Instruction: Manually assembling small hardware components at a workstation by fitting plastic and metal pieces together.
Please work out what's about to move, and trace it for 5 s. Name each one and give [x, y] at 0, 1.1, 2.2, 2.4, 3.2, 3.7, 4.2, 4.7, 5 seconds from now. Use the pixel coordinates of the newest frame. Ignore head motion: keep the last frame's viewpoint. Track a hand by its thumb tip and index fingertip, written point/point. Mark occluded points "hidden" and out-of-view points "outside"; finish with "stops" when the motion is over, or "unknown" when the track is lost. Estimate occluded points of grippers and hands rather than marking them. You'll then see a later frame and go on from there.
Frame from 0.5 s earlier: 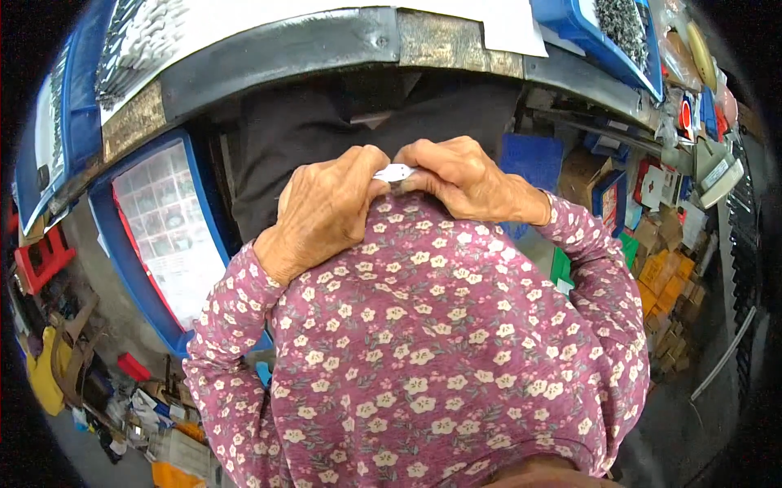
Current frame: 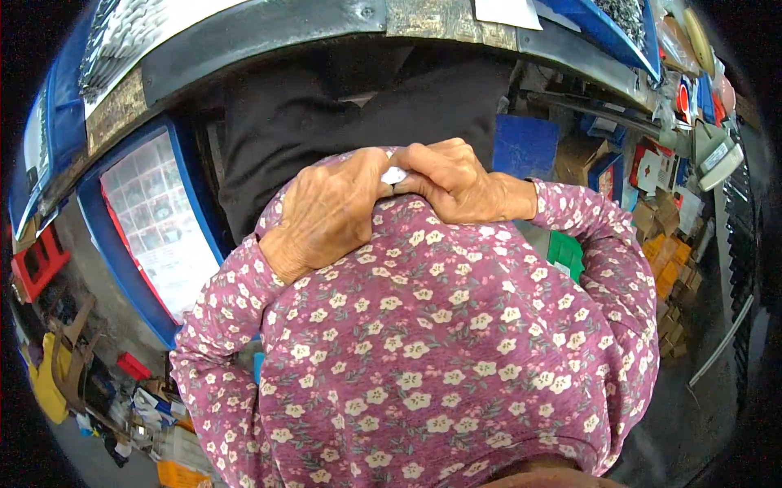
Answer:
white plastic and metal component: [392, 176] [393, 151] [390, 86] [391, 80] outside outside outside outside outside
left hand: [377, 188]/[377, 174] [377, 160]/[372, 156] [376, 96]/[375, 89] [382, 92]/[380, 84] [370, 5]/outside outside outside outside outside
right hand: [398, 189]/[397, 172] [400, 162]/[393, 145] outside outside outside outside outside outside outside

